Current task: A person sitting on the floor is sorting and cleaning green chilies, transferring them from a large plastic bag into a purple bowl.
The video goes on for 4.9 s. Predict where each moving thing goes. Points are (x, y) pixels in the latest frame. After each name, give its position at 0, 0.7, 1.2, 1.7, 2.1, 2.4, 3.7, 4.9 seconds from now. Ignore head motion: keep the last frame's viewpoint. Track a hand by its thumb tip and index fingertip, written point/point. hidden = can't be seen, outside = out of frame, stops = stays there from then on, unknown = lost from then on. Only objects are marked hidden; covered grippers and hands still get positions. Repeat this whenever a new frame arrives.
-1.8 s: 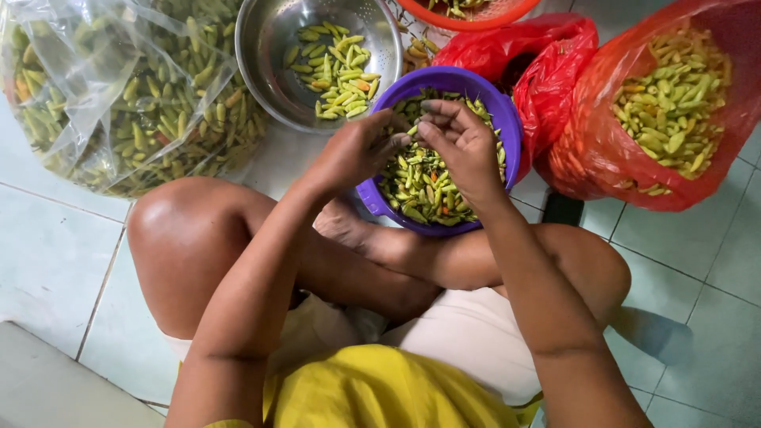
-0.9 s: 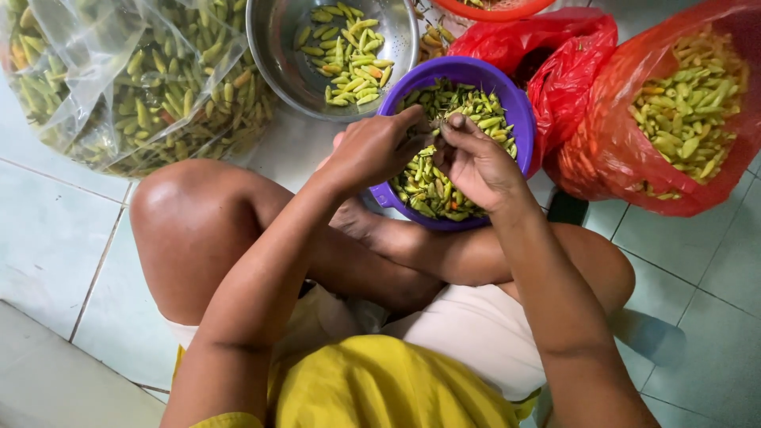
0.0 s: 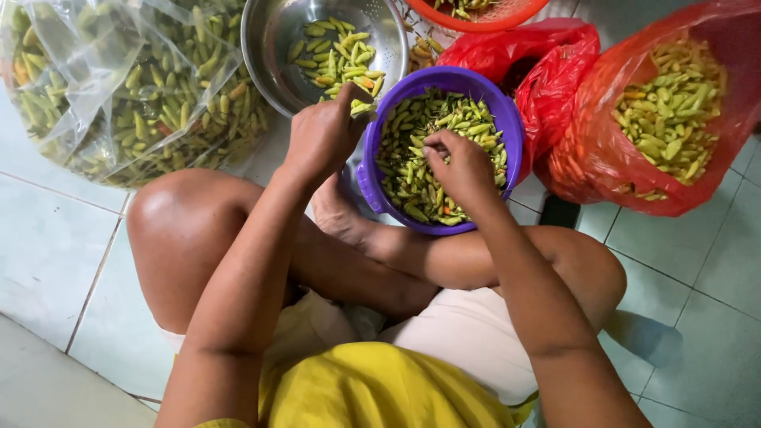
green chili: hidden (413, 135) (409, 152) hidden hidden hidden hidden hidden
left hand: (365, 122)/(360, 100) (402, 146)/(412, 127) (394, 164)/(402, 163) (345, 112)/(335, 113) (383, 130)/(380, 116) (416, 154)/(408, 143) (397, 148)/(408, 127) (356, 103)/(349, 85)
right hand: (426, 155)/(426, 147) (429, 135)/(430, 131) (421, 151)/(417, 151) (415, 174)/(419, 164) (426, 147)/(424, 137) (425, 140)/(422, 131) (431, 151)/(426, 146) (413, 171)/(420, 164)

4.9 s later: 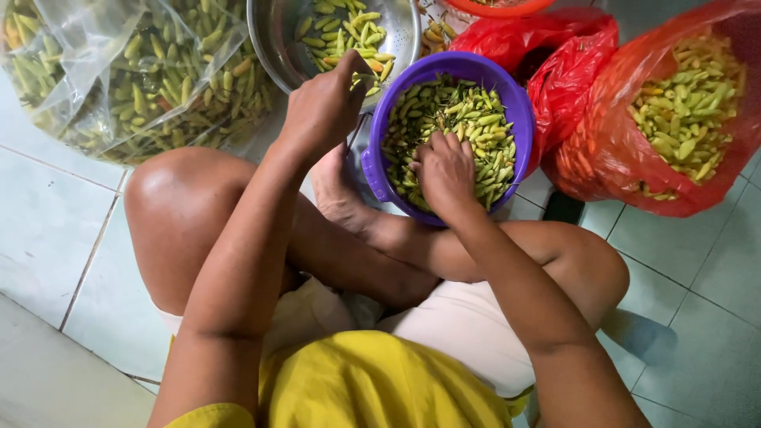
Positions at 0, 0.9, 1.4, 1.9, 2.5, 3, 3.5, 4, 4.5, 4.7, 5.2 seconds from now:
green chili: hidden hidden hidden hidden hidden (432, 125) (436, 131) (398, 92) hidden hidden hidden
green chili: hidden hidden hidden hidden hidden hidden hidden hidden (430, 142) (422, 131) (424, 122)
left hand: (361, 89)/(354, 69) (409, 131)/(418, 117) (419, 119)/(417, 121) (410, 110)/(410, 107) (405, 120)/(404, 113) (431, 144)/(424, 141) (433, 140)/(441, 132) (399, 109)/(390, 111) (375, 77)/(355, 31) (390, 91)/(380, 43) (419, 126)/(415, 115)
right hand: (414, 162)/(422, 156) (431, 136)/(434, 131) (446, 124)/(440, 128) (421, 181)/(421, 175) (444, 164)/(441, 144) (446, 126)/(450, 115) (450, 123)/(444, 124) (424, 167)/(428, 155) (433, 147)/(437, 134) (437, 144)/(434, 127) (429, 125)/(432, 122)

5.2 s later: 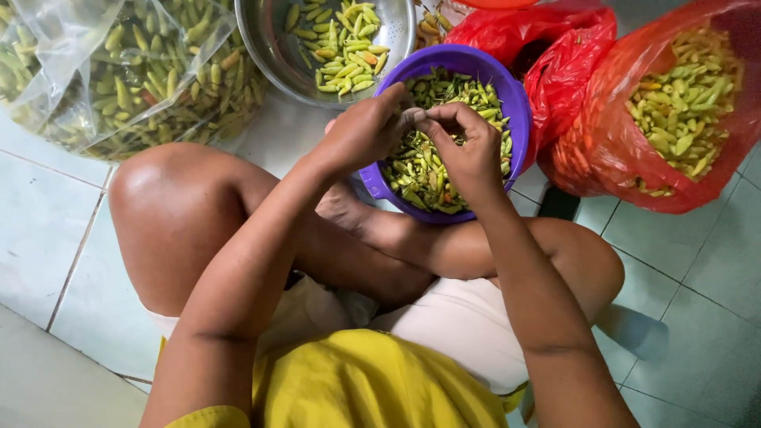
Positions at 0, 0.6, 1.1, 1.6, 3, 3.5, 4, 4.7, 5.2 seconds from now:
left hand: (412, 121)/(409, 109) (402, 88)/(390, 89) (379, 59)/(383, 54) (340, 148)/(342, 145) (374, 128)/(376, 134) (333, 63)/(325, 40) (342, 103)/(338, 99) (368, 99)/(375, 76) (409, 116)/(408, 100)
right hand: (423, 120)/(426, 117) (424, 138)/(425, 129) (403, 178)/(400, 159) (408, 168)/(401, 153) (431, 157)/(430, 147) (435, 148)/(431, 136) (428, 152)/(421, 140) (399, 153)/(392, 148) (423, 124)/(423, 107)

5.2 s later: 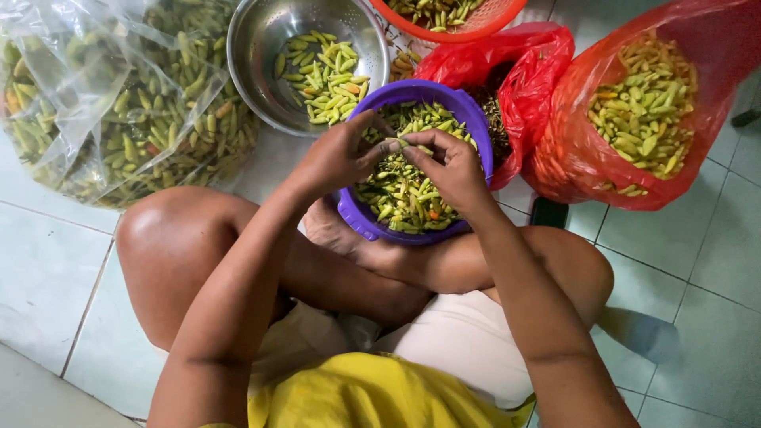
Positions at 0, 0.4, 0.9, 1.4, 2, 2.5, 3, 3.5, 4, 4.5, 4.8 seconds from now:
green chili: hidden hidden (415, 167) (384, 142) hidden hidden hidden hidden hidden hidden hidden
left hand: (391, 149)/(390, 135) (397, 148)/(393, 140) (401, 163)/(406, 176) (380, 155)/(386, 158) (398, 157)/(404, 170) (425, 193)/(427, 205) (329, 153)/(391, 152) (325, 155)/(397, 182) (378, 146)/(383, 155) (350, 106)/(333, 83) (409, 154)/(413, 156)
right hand: (406, 154)/(405, 139) (406, 153)/(408, 145) (428, 171)/(429, 170) (471, 185)/(471, 185) (508, 124)/(502, 96) (438, 175)/(431, 156) (419, 193)/(420, 183) (427, 165)/(431, 154) (446, 162)/(445, 156) (448, 162)/(447, 154) (425, 169)/(421, 163)

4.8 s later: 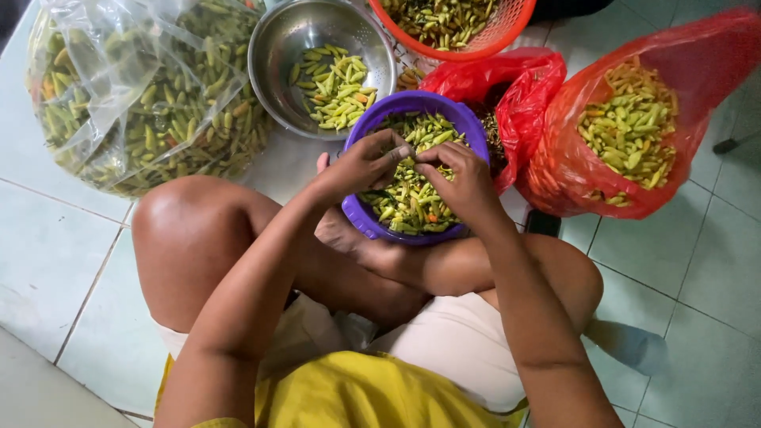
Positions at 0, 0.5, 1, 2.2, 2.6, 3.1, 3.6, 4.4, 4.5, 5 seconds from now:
green chili: hidden hidden hidden hidden hidden hidden hidden (410, 178) (412, 178) (401, 157)
left hand: (406, 150)/(409, 154) (406, 145)/(403, 154) (392, 134)/(401, 135) (398, 181)/(406, 165) (406, 172)/(405, 171) (402, 174)/(422, 168) (394, 182)/(398, 166) (411, 186)/(408, 201) (409, 190)/(412, 202) (397, 174)/(399, 183)
right hand: (420, 165)/(416, 159) (421, 161)/(423, 156) (420, 161)/(424, 156) (421, 173)/(418, 173) (421, 171)/(416, 150) (435, 153)/(433, 144) (443, 155)/(433, 144) (417, 173)/(418, 168) (417, 170)/(418, 168) (475, 141)/(482, 122)

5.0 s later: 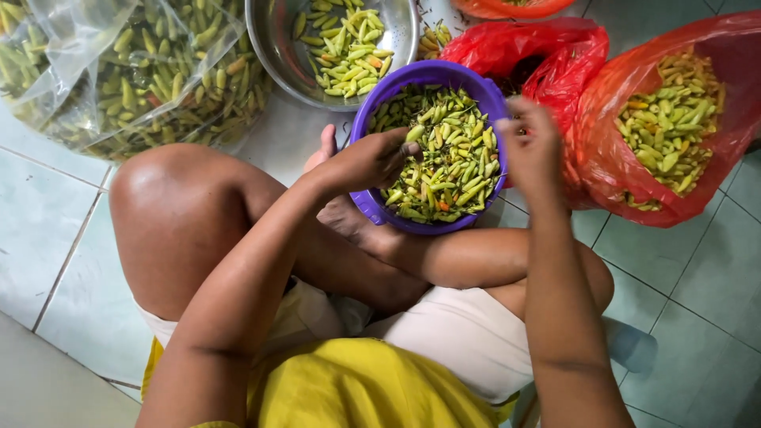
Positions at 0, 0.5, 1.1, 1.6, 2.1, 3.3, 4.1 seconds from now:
green chili: hidden hidden hidden hidden (447, 141) (403, 91) hidden
left hand: (408, 153)/(409, 162) (383, 85)/(366, 58) (423, 131)/(417, 136) (400, 97)/(397, 106) (396, 94)/(391, 54) (393, 90)/(390, 96) (430, 136)/(432, 117)
right hand: (500, 122)/(512, 101) (446, 137)/(449, 124) (432, 138)/(431, 135) (496, 115)/(491, 89) (448, 144)/(450, 137) (446, 153)/(447, 145) (445, 132)/(446, 132)

